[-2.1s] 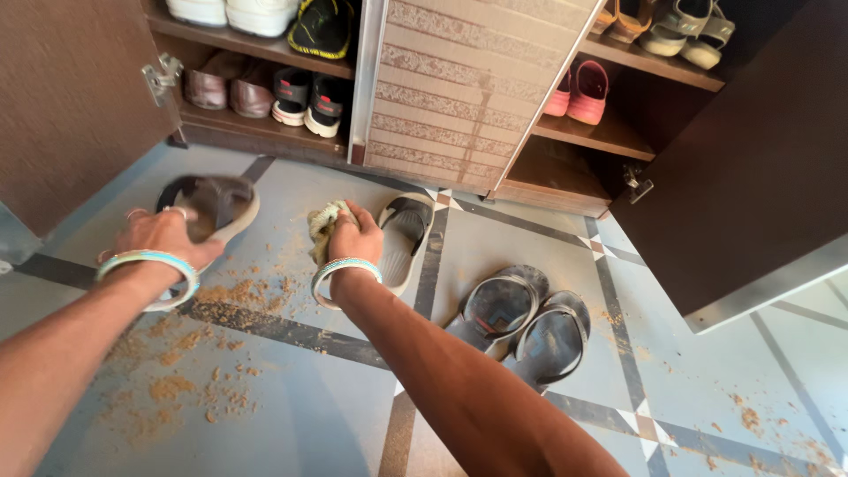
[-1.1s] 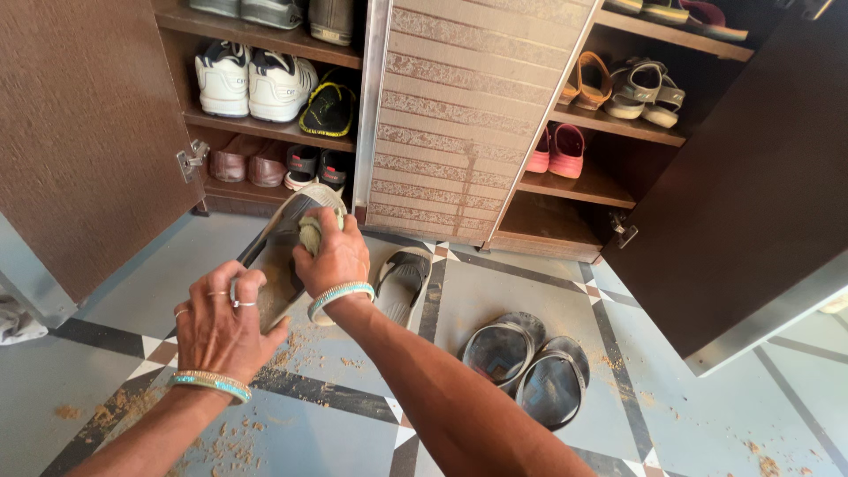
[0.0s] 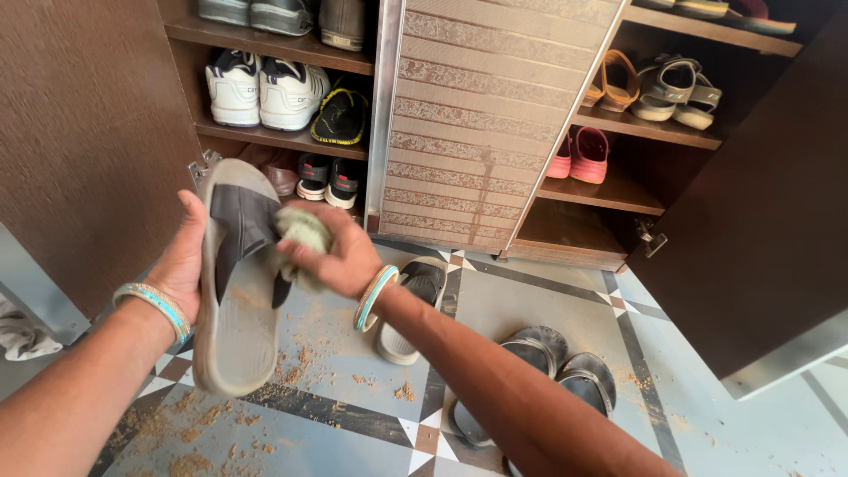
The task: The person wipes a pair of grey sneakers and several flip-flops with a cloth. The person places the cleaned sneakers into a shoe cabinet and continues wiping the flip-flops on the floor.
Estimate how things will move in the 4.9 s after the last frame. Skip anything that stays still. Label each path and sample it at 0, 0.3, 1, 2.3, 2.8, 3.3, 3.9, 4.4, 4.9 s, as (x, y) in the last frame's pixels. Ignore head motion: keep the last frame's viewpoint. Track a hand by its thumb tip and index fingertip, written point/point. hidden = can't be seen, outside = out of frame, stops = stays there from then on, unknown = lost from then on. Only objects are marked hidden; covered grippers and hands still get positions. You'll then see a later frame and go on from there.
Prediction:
grey slide sandal with black strap: (241, 276) (254, 285) (254, 305) (243, 301) (245, 288) (230, 282) (250, 295) (258, 291) (234, 250)
pale green cloth: (302, 241) (314, 183) (266, 252) (320, 249) (275, 189) (280, 194) (261, 156) (299, 181) (306, 229)
left hand: (181, 188)/(253, 213) (209, 197)/(277, 229) (224, 201)/(283, 232) (182, 201)/(277, 231) (168, 179)/(269, 199) (150, 183)/(259, 212) (193, 190)/(283, 221) (191, 196)/(279, 219) (133, 177)/(221, 179)
right hand: (290, 246)/(293, 206) (321, 171)/(334, 147) (289, 288)/(253, 278) (313, 235)/(317, 207) (260, 222)/(245, 194) (284, 211)/(279, 176) (255, 175)/(248, 126) (310, 210)/(305, 177) (299, 243)/(304, 226)

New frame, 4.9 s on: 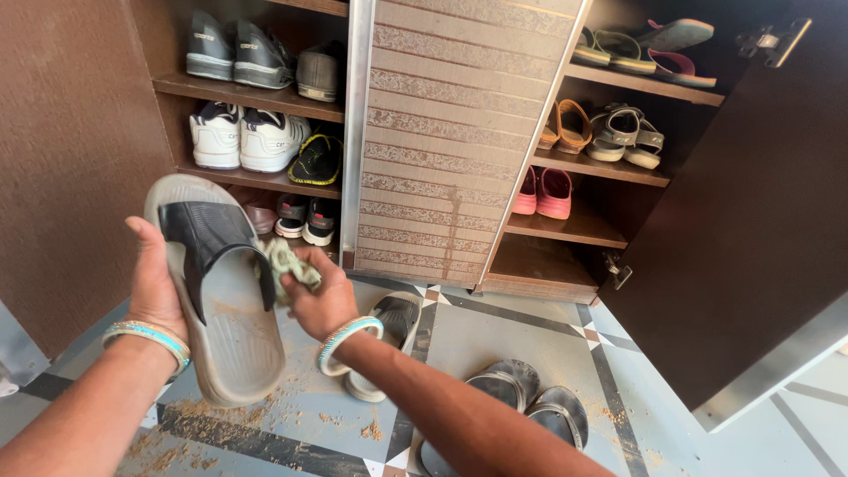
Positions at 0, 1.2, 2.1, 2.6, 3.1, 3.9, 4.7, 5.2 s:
grey slide sandal with black strap: (219, 285) (230, 273) (190, 253) (168, 264) (233, 301) (175, 268) (197, 288) (242, 337)
pale green cloth: (288, 265) (212, 213) (238, 367) (248, 290) (234, 250) (261, 266) (273, 241) (176, 213)
left hand: (130, 220)/(212, 220) (175, 178)/(239, 193) (110, 170)/(192, 180) (98, 185)/(183, 194) (191, 209)/(242, 223) (146, 206)/(158, 229) (176, 204)/(174, 219) (172, 199)/(224, 209)
right hand: (280, 278)/(287, 262) (233, 241)/(236, 231) (240, 366)/(219, 344) (257, 243)/(236, 238) (220, 197)/(277, 180) (254, 220)/(247, 204) (280, 167)/(273, 164) (206, 245)/(193, 207)

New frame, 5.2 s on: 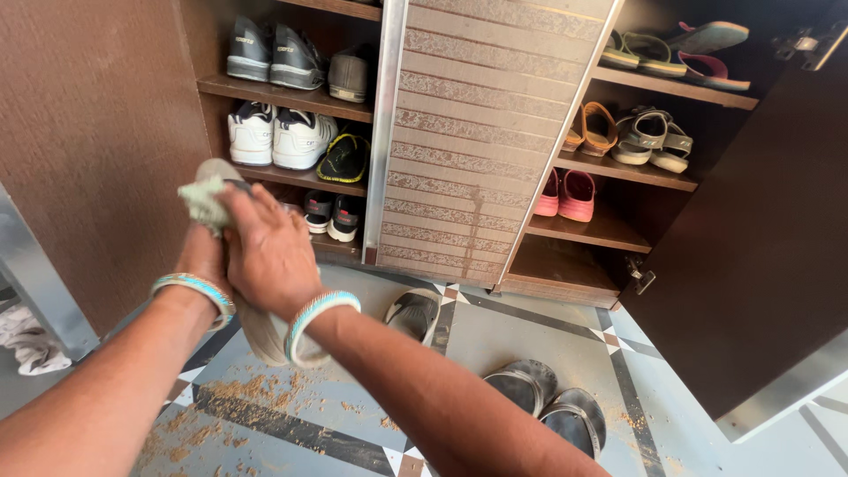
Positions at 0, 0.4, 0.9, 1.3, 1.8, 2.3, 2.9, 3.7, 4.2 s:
grey slide sandal with black strap: (260, 325) (226, 233) (211, 247) (280, 256) (252, 219) (179, 213) (210, 233) (164, 210) (167, 214)
pale green cloth: (207, 201) (229, 289) (347, 279) (316, 155) (305, 200) (304, 300) (271, 315) (231, 288) (231, 293)
left hand: (199, 190)/(246, 202) (160, 169)/(221, 181) (141, 164)/(189, 189) (242, 163)/(296, 188) (153, 149)/(222, 146) (56, 158)/(104, 168) (145, 156)/(214, 162) (102, 110)/(161, 123) (100, 121)/(173, 138)
right hand: (232, 233)/(222, 197) (249, 316)/(223, 305) (367, 228)/(331, 210) (322, 168)/(314, 144) (301, 211)/(293, 197) (315, 268)/(288, 257) (225, 225)/(212, 204) (177, 211)/(174, 192) (174, 202)/(172, 191)

